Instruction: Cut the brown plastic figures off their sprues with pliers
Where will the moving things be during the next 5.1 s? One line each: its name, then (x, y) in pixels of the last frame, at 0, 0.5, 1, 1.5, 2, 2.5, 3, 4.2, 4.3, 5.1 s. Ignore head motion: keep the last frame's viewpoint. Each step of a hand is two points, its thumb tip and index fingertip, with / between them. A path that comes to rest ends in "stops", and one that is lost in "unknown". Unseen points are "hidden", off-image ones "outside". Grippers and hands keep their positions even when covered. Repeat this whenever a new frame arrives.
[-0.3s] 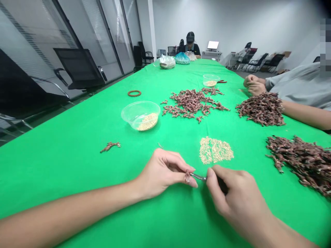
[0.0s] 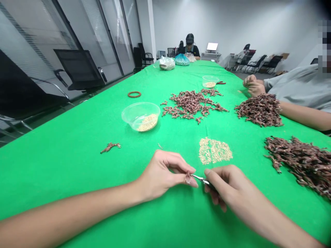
black-handled cutting pliers: (206, 182) (207, 175) (206, 177) (206, 181) (209, 171) (208, 175) (207, 176) (208, 177) (207, 177) (210, 170)
brown plastic figure sprue: (188, 178) (189, 176) (189, 176) (190, 179) (191, 171) (192, 176) (192, 177) (192, 178) (193, 178) (192, 170)
left hand: (198, 183)/(195, 176) (197, 186)/(194, 173) (198, 188)/(196, 176) (197, 181)/(199, 175) (197, 179)/(196, 166) (197, 186)/(196, 173) (197, 185)/(197, 175) (197, 186)/(199, 176) (197, 186)/(199, 176) (197, 176)/(196, 169)
right hand: (204, 171)/(210, 196) (211, 175)/(211, 169) (210, 176)/(210, 171) (203, 173)/(218, 194) (214, 169)/(213, 167) (211, 175)/(212, 168) (212, 174)/(214, 175) (212, 174)/(213, 172) (212, 175)/(212, 173) (213, 167)/(215, 174)

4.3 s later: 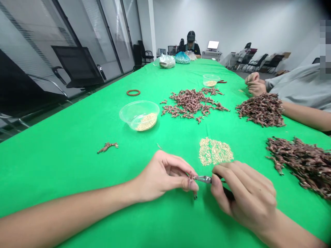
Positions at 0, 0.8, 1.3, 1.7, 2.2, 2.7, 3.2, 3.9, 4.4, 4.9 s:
black-handled cutting pliers: (208, 180) (210, 172) (208, 180) (208, 181) (207, 183) (209, 183) (207, 176) (219, 178) (217, 170) (214, 183)
brown plastic figure sprue: (192, 181) (192, 172) (193, 182) (194, 185) (192, 184) (193, 184) (187, 168) (191, 170) (187, 159) (193, 161)
left hand: (197, 190)/(199, 179) (197, 178)/(196, 171) (198, 192)/(198, 180) (198, 193)/(198, 181) (194, 186)/(200, 182) (192, 183)/(200, 178) (194, 173)/(192, 165) (197, 171)/(199, 166) (195, 169)/(197, 159) (194, 166)/(195, 165)
right hand: (213, 178)/(213, 176) (214, 169)/(216, 177) (212, 179)/(213, 173) (211, 181)/(214, 174) (207, 176)/(220, 195) (204, 172)/(210, 198) (214, 176)/(211, 174) (219, 184)/(213, 180) (222, 168)/(206, 178) (215, 170)/(206, 196)

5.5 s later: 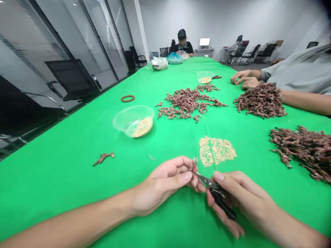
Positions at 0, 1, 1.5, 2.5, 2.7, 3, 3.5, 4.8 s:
black-handled cutting pliers: (215, 190) (216, 184) (216, 183) (214, 189) (215, 189) (216, 189) (218, 184) (216, 188)
left hand: (196, 176)/(199, 175) (195, 175)/(197, 177) (198, 179)/(196, 176) (199, 186)/(199, 175) (199, 186)/(201, 177) (200, 187)/(203, 176) (203, 190)/(200, 180) (201, 190)/(203, 178)
right hand: (213, 176)/(209, 205) (214, 190)/(214, 183) (211, 189)/(217, 176) (215, 177)/(207, 203) (213, 176)/(208, 206) (213, 173)/(213, 207) (217, 190)/(219, 180) (217, 181)/(217, 207)

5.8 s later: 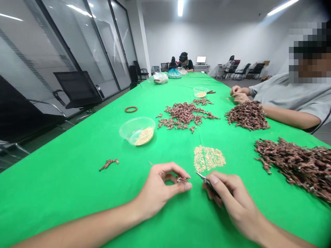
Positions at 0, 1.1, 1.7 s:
black-handled cutting pliers: (207, 181) (197, 220) (197, 224)
brown plastic figure sprue: (182, 180) (234, 133) hidden
left hand: (193, 188)/(188, 182) (243, 140)/(236, 138) (273, 124)/(259, 129)
right hand: (209, 179)/(211, 199) (194, 235)/(202, 222) (196, 241)/(202, 225)

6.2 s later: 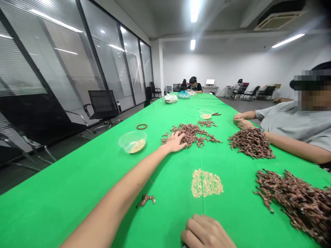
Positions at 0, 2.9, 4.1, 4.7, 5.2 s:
handful of brown plastic sprues: (171, 140) (163, 144) (153, 165) (135, 170) (129, 172)
left hand: (185, 142)/(185, 137) (179, 146)/(177, 138) (162, 172)/(163, 161) (143, 174)/(148, 171) (128, 207)/(129, 209)

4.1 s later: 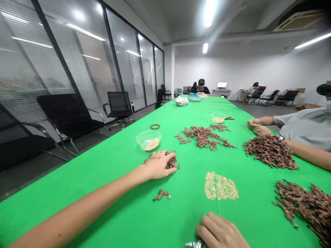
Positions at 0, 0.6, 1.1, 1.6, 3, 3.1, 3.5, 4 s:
black-handled cutting pliers: hidden hidden hidden outside (207, 234) (208, 232) (204, 235) (202, 243)
brown plastic figure sprue: (162, 195) (162, 195) (162, 195) (162, 195) (183, 200) (185, 195) (165, 178) hidden
handful of brown plastic sprues: (168, 162) (154, 164) (149, 165) stops
left hand: (176, 170)/(176, 159) (159, 169)/(163, 167) (145, 198)/(147, 199) (151, 198)/(156, 195) (185, 206)/(182, 203) (190, 202)/(185, 200) (173, 172)/(173, 176) unknown

